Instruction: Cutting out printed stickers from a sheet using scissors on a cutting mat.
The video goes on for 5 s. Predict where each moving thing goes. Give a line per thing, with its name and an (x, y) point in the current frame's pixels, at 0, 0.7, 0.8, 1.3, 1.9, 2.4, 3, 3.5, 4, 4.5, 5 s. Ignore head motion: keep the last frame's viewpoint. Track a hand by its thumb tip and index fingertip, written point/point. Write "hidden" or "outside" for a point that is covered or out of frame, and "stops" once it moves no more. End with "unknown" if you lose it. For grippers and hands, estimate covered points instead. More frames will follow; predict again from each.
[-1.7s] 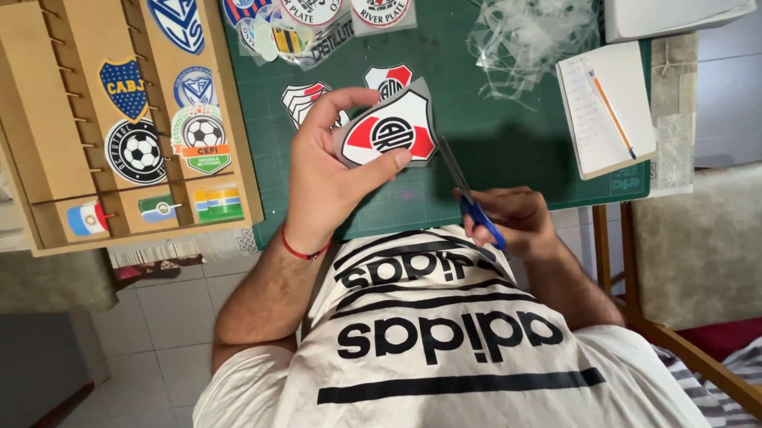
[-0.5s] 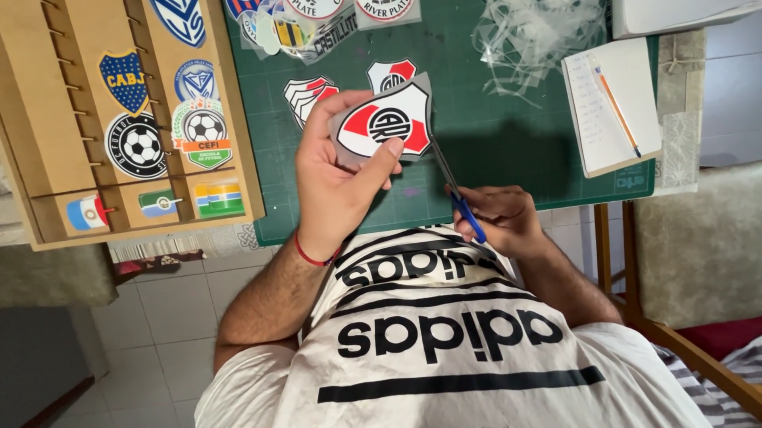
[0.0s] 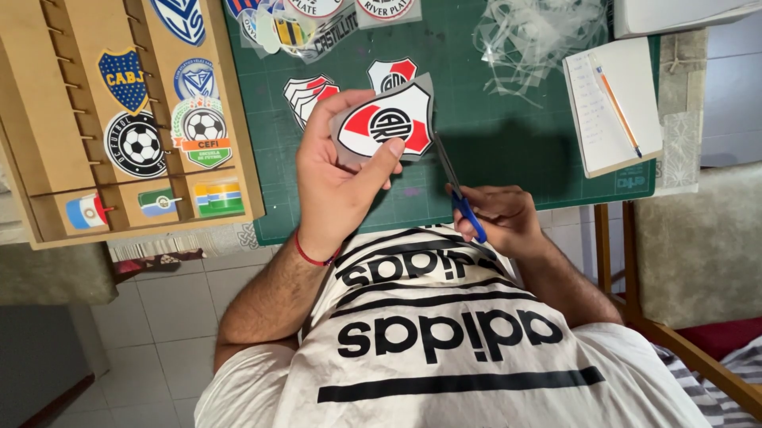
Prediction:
red and white River Plate shield sticker: (387, 124) (389, 124) (390, 124) (401, 129) (407, 138) (412, 143) (419, 148) (422, 148) (393, 124) (397, 128) (399, 130)
left hand: (397, 143)/(369, 94) (400, 145)/(372, 97) (399, 145)/(371, 97) (401, 145)/(378, 99) (410, 150)/(387, 111) (412, 161)/(390, 128) (421, 165)/(403, 135) (427, 166)/(408, 135) (377, 129)/(366, 116) (384, 137)/(373, 125) (385, 137)/(374, 126)
right hand: (456, 228)/(456, 188) (452, 225)/(454, 187) (451, 224)/(453, 186) (450, 222)/(451, 183) (444, 220)/(442, 185) (442, 220)/(440, 185) (442, 218)/(441, 185) (443, 217)/(442, 184) (444, 220)/(444, 184) (445, 217)/(444, 180) (445, 216)/(446, 178)

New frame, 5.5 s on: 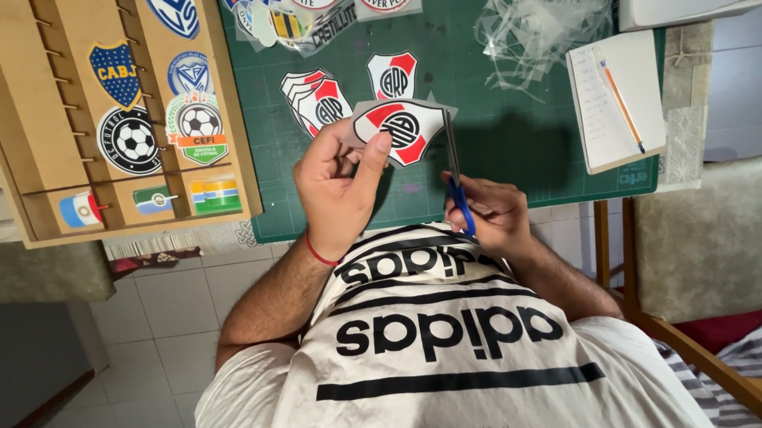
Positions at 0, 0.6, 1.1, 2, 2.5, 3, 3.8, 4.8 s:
red and white River Plate shield sticker: (400, 127) (399, 129) (400, 129) (409, 135) (419, 141) (419, 142) (364, 113) (366, 121)
blue-handled scissors: (456, 177) (455, 178) (455, 178) (459, 177) (463, 172) (463, 173) (437, 186) (433, 188)
left hand: (384, 137)/(374, 121) (384, 137)/(374, 121) (385, 138)/(375, 124) (387, 140)/(387, 124) (396, 148)/(394, 131) (397, 146)/(395, 129) (382, 127)/(362, 89) (396, 137)/(368, 108)
right hand: (446, 213)/(444, 175) (446, 213)/(447, 174) (447, 212)/(446, 175) (449, 215)/(446, 175) (452, 207)/(443, 171) (450, 209)/(443, 173) (445, 229)/(431, 190) (439, 225)/(429, 195)

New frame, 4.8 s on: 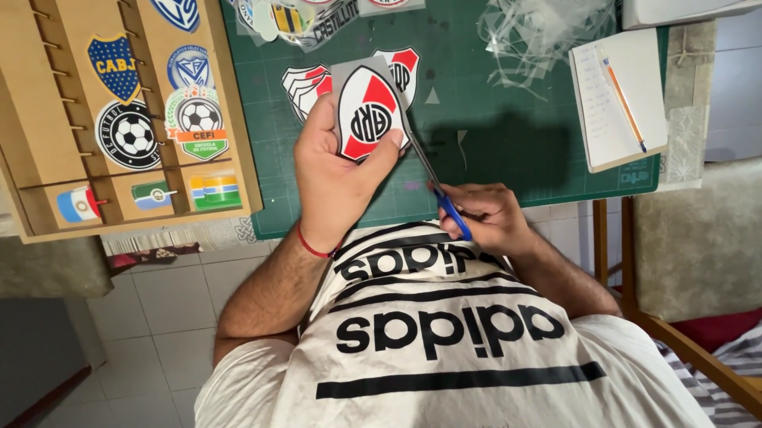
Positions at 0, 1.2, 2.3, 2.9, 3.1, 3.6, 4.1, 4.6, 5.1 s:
red and white River Plate shield sticker: (370, 117) (382, 124) (400, 133) (405, 135) (405, 135) (406, 140) (405, 147) (400, 150) (399, 156)
blue-handled scissors: (436, 185) (437, 185) (442, 183) (447, 179) stops
left hand: (400, 133)/(372, 103) (410, 141)/(387, 106) (424, 148)/(405, 124) (430, 156)/(413, 125) (426, 157)/(412, 126) (424, 162)/(415, 128) (417, 172)/(414, 137) (409, 173)/(410, 139) (402, 179)/(409, 148)
right hand: (441, 222)/(431, 192) (435, 215)/(429, 193) (436, 216)/(435, 182) (439, 213)/(439, 178) stops

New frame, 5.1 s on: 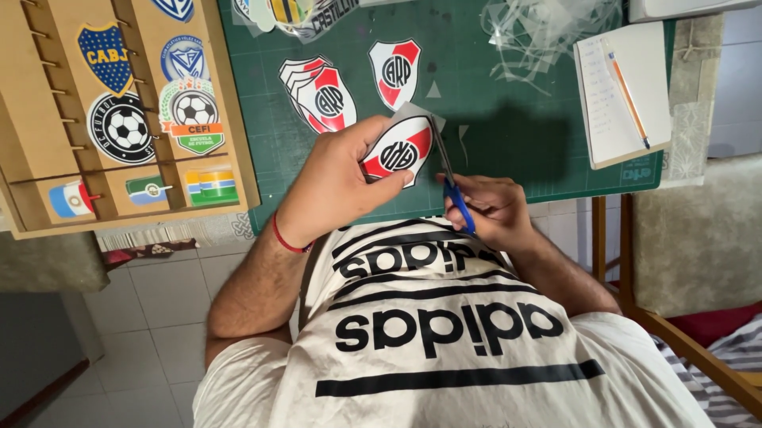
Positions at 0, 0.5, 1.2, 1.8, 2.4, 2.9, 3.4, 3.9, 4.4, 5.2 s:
red and white River Plate shield sticker: (399, 151) (392, 153) (395, 102) (372, 91) (382, 101) (380, 103) (388, 112) (387, 115) (376, 113) (383, 118)
left hand: (402, 175)/(409, 143) (391, 177)/(400, 144) (394, 128)/(378, 105) (367, 107)/(359, 90) (372, 115)/(362, 97) (370, 116)/(362, 98) (373, 123)/(367, 107) (374, 128)/(364, 111) (383, 125)/(369, 103) (396, 132)/(377, 101)
right hand: (443, 215)/(443, 176) (445, 216)/(445, 178) (447, 206)/(449, 170) (456, 225)/(442, 186) (457, 220)/(445, 179) (463, 228)/(442, 189) (446, 214)/(445, 176) (443, 207)/(445, 171) (438, 214)/(442, 177) (440, 214)/(443, 177)

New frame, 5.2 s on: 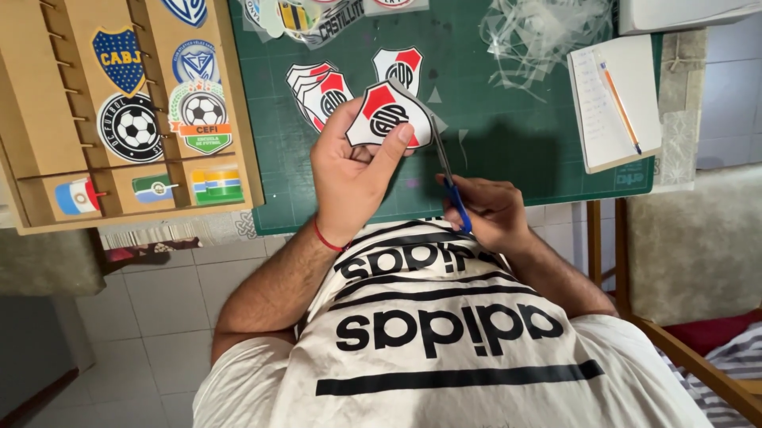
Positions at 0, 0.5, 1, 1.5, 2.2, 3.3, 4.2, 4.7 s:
red and white River Plate shield sticker: (388, 118) (388, 118) (395, 126) (396, 130) (398, 137) (405, 145) (420, 152) (425, 155)
left hand: (401, 131)/(383, 101) (399, 129)/(382, 96) (407, 139)/(390, 99) (402, 145)/(392, 100) (395, 153)/(393, 110) (416, 126)/(420, 131) (422, 134)/(428, 135) (426, 140)/(428, 139)

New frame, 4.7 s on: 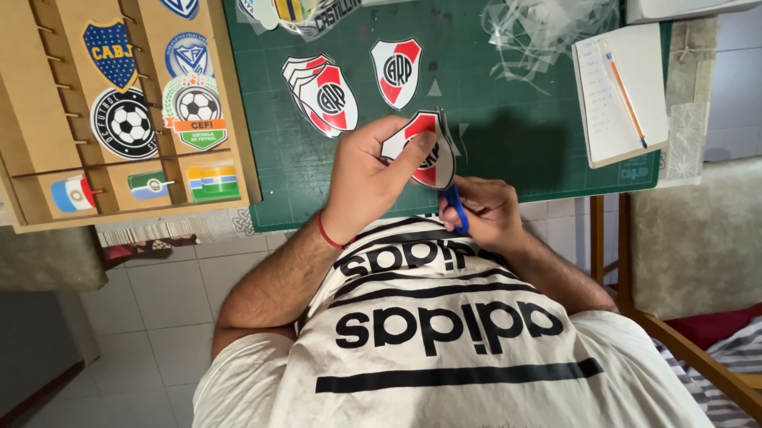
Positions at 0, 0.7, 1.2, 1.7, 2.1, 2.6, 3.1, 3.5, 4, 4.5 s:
red and white River Plate shield sticker: (424, 150) (430, 153) (414, 148) (378, 57) (356, 75) (329, 98) (329, 98) (331, 97) (343, 101) (322, 98)
blue-handled scissors: (451, 187) (453, 191) (481, 171) (506, 152) (448, 197) (487, 101) (548, 80) (540, 116) (504, 138) (510, 135)
left hand: (424, 135)/(426, 134) (432, 142)/(436, 142) (416, 138)/(421, 135) (389, 67)/(388, 38) (375, 70)/(366, 46) (413, 148)/(411, 125) (480, 145)/(483, 85) (368, 114)/(306, 69) (367, 124)/(315, 67) (345, 122)/(292, 68)
right hand: (441, 214)/(438, 177) (446, 216)/(438, 195) (467, 209)/(463, 175) (491, 191)/(496, 153) (449, 216)/(441, 169) (506, 124)/(498, 77) (522, 119)/(561, 54) (516, 146)/(552, 101) (482, 172)/(508, 120) (489, 168)/(518, 125)

